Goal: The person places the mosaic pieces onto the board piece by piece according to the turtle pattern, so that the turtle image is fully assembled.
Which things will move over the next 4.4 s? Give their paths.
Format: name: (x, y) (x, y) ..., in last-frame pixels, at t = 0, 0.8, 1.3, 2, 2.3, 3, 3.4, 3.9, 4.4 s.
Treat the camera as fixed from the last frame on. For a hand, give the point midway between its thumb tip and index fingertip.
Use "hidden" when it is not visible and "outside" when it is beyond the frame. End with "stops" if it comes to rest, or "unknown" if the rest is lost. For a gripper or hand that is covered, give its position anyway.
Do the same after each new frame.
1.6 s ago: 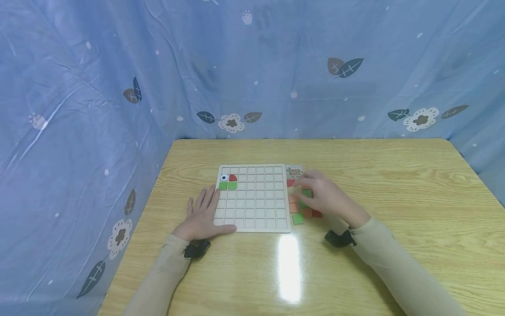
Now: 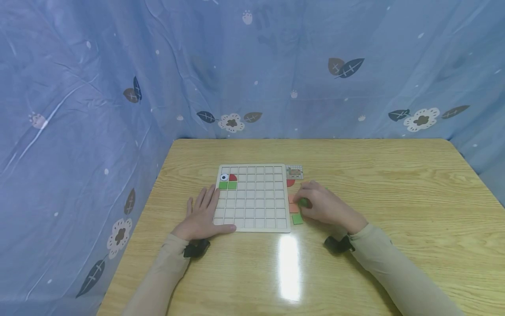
green square tile: (304, 203) (273, 196) (243, 192) (231, 189) stops
right hand: (301, 207) (267, 201) (240, 197) (227, 195) (228, 196) (230, 197) (235, 196) (257, 185) (281, 180)

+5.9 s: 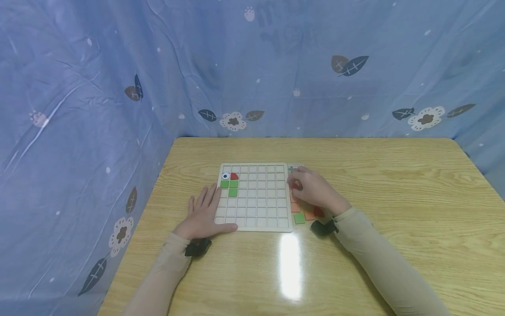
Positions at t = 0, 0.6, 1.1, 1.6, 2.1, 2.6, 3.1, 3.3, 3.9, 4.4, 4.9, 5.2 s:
red quarter-circle tile: (295, 185) (295, 186) (290, 186) (259, 192) (238, 195) (232, 198) stops
right hand: (293, 190) (294, 189) (284, 191) (254, 198) (234, 201) (228, 203) (231, 204) (231, 204) (248, 194) (278, 182) (299, 179) (306, 182)

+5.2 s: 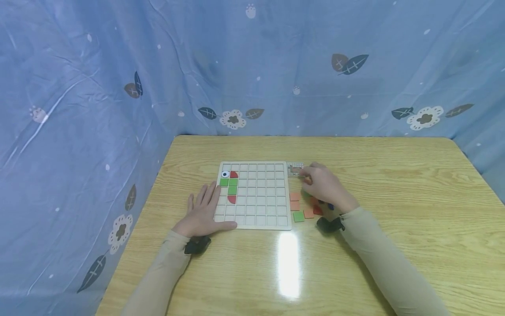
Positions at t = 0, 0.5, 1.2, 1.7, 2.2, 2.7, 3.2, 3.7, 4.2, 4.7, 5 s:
orange square tile: (307, 181) (308, 182) (309, 182) (300, 182) (272, 184) (247, 185) (242, 186) (242, 188) stops
right hand: (305, 181) (307, 186) (305, 186) (295, 186) (270, 191) (246, 192) (241, 194) (242, 195) (242, 195) (248, 195) (257, 195)

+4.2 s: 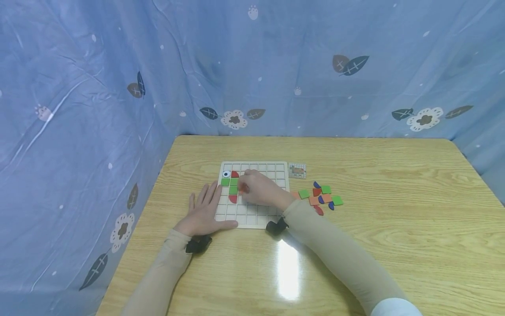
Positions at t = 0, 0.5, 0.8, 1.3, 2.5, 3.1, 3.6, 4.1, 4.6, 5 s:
orange square tile: (294, 195) (294, 195) (294, 195) (294, 195) (294, 195) (296, 195) (296, 194) (296, 194) (290, 194) (264, 192)
right hand: (243, 194) (249, 195) (258, 195) (278, 193) (295, 195) (294, 197) (295, 196) (295, 199) (284, 198) (261, 199)

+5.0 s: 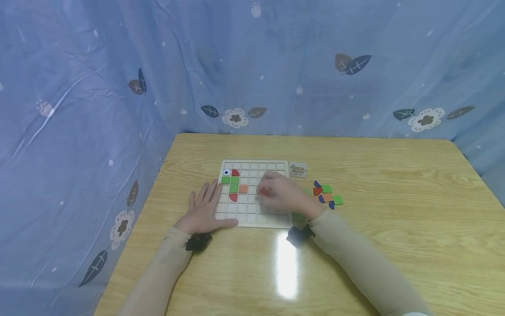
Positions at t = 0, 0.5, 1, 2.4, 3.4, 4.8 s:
orange square tile: (265, 191) (248, 194) (243, 195) stops
right hand: (261, 197) (245, 201) (241, 203) (241, 200) (276, 199) (295, 205)

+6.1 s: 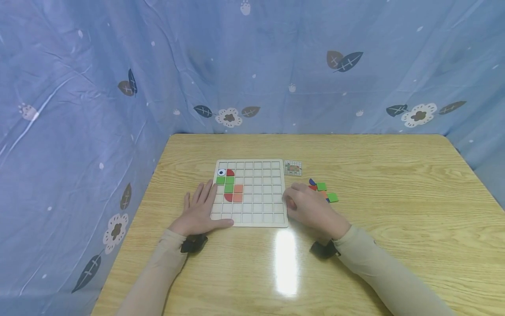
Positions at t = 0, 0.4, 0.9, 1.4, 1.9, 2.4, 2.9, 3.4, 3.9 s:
orange square tile: (291, 204) (293, 202) (290, 200) (270, 192) (254, 185) (248, 185) stops
right hand: (294, 207) (295, 206) (286, 204) (267, 197) (251, 191) (244, 191) (247, 193) (247, 193) (256, 192)

